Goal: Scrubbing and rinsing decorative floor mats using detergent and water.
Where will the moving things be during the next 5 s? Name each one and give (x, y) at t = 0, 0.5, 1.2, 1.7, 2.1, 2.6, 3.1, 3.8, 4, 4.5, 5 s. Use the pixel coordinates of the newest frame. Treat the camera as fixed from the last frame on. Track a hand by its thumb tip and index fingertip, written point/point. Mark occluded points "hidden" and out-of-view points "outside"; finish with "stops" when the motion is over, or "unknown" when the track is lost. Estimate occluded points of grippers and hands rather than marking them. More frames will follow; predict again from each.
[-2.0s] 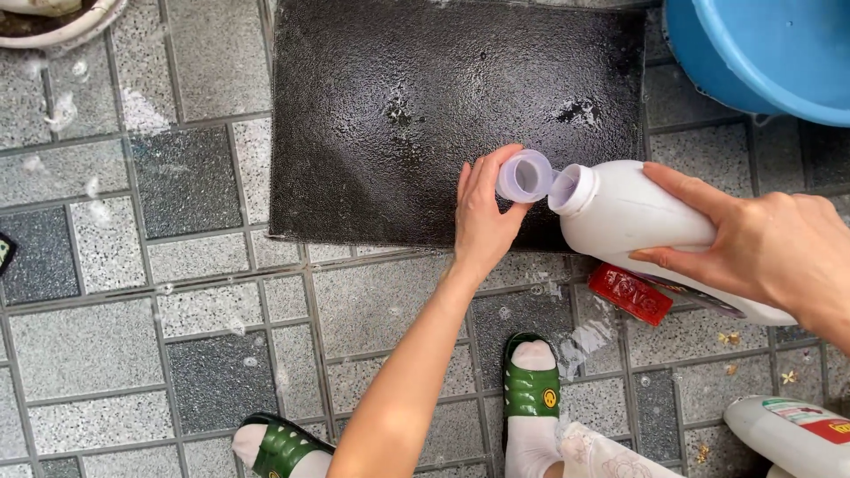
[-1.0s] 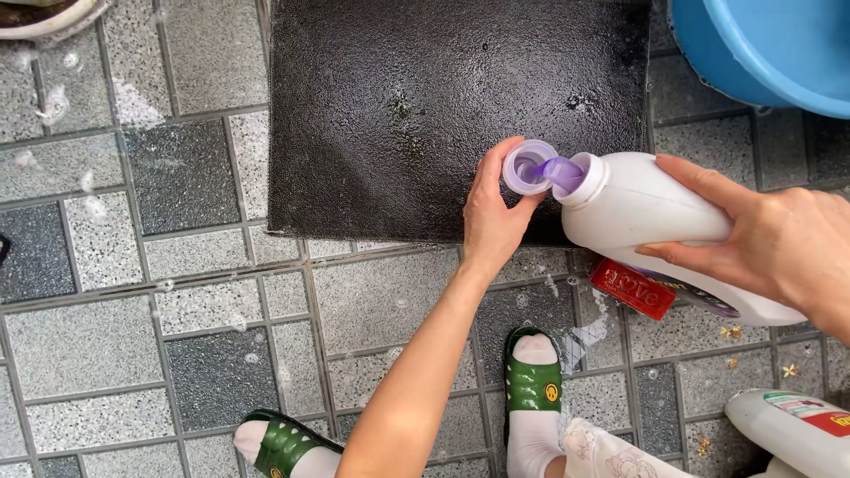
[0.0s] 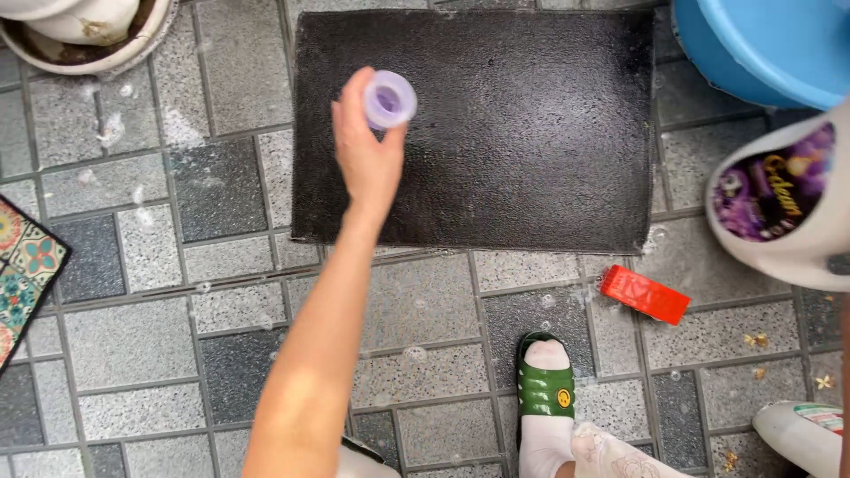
white detergent bottle with purple label: (751, 195) (825, 190) stops
translucent purple bottle cap: (388, 100) (314, 49) (586, 21) (418, 79) (286, 124) (556, 159) (442, 177) (734, 188) outside outside outside
left hand: (403, 118)/(369, 71) (311, 74)/(295, 9) (547, 29)/outside unknown

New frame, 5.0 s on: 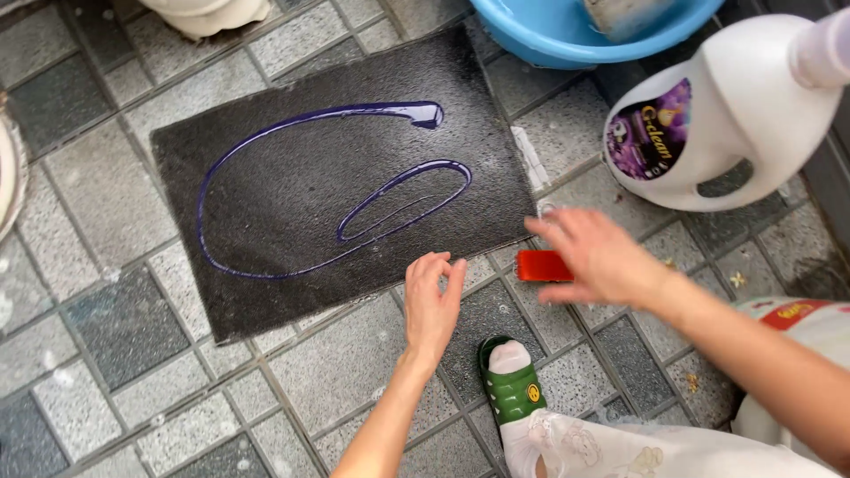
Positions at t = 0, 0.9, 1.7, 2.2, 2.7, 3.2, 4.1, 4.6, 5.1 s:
red scrub brush: (549, 266) outside (380, 150) (426, 106) (288, 199) (287, 220) (235, 272) (344, 118) (251, 199)
left hand: (460, 267)/(452, 274) (262, 433)/(253, 382) (295, 312)/(223, 271) (294, 329)/(223, 281) (294, 331)/(225, 285) (289, 339)/(225, 289) (288, 343)/(241, 297) (285, 336)/(220, 290) (288, 340)/(224, 294)
right hand: (543, 286)/(537, 221) outside/(481, 3) (329, 169)/(334, 146) (366, 138)/(378, 94) (253, 228)/(225, 175) (243, 251)/(215, 201) (186, 303)/(135, 264) (289, 158)/(275, 110) (212, 227)/(197, 176)

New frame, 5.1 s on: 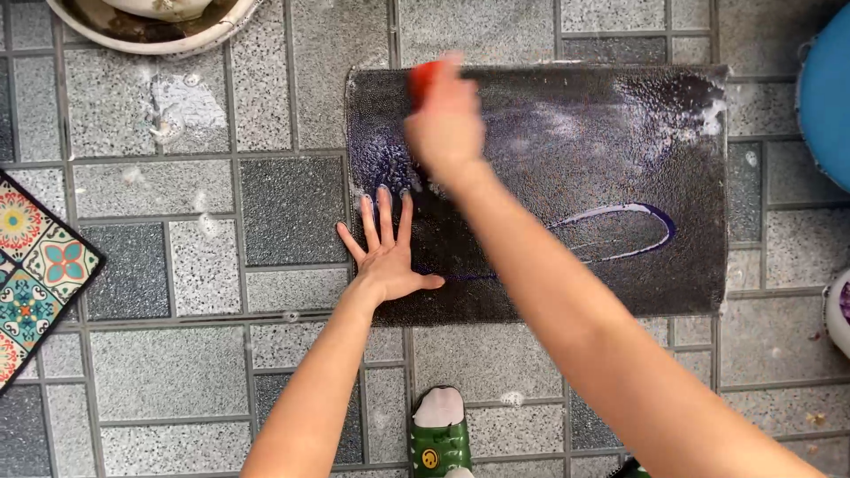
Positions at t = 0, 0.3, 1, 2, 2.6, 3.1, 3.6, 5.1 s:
red scrub brush: (430, 85) (455, 80) (368, 90) (390, 100) (729, 71) (430, 108) (762, 91) (584, 146)
left hand: (442, 288)/(403, 197) (445, 286)/(401, 196) (448, 284)/(409, 197) (452, 285)/(412, 192) (450, 284)/(411, 191) (454, 282)/(421, 185) (456, 282)/(426, 183) (420, 279)/(399, 240)
right hand: (431, 118)/(465, 57) (457, 116)/(469, 48) (384, 117)/(400, 48) (401, 132)/(418, 56) (699, 99)/(772, 48) (432, 139)/(445, 67) (729, 103)/(811, 67) (562, 174)/(609, 119)

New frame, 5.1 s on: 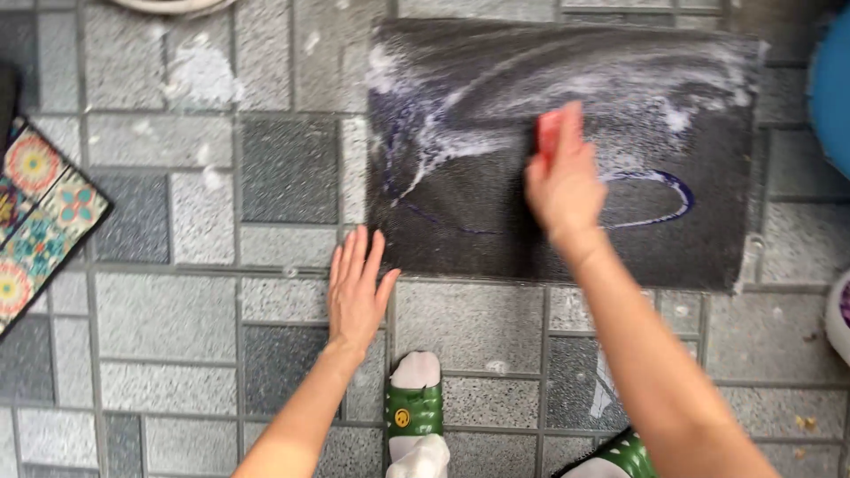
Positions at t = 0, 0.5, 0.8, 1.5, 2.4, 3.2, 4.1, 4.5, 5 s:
red scrub brush: (556, 137) (419, 141) (373, 160) (346, 119) (350, 128) (654, 133) (448, 238) (642, 250) (445, 264)
left hand: (395, 269)/(373, 230) (367, 291)/(366, 257) (365, 298)/(363, 263) (364, 299)/(361, 267) (386, 233)/(359, 182) (419, 218)/(380, 158) (420, 220)/(392, 160) stops
right hand: (536, 165)/(579, 109) (419, 176)/(415, 121) (385, 196)/(352, 151) (349, 156)/(326, 105) (360, 152)/(343, 100) (621, 153)/(662, 110) (447, 265)/(472, 233) (612, 268)/(629, 233) (441, 290)/(439, 244)

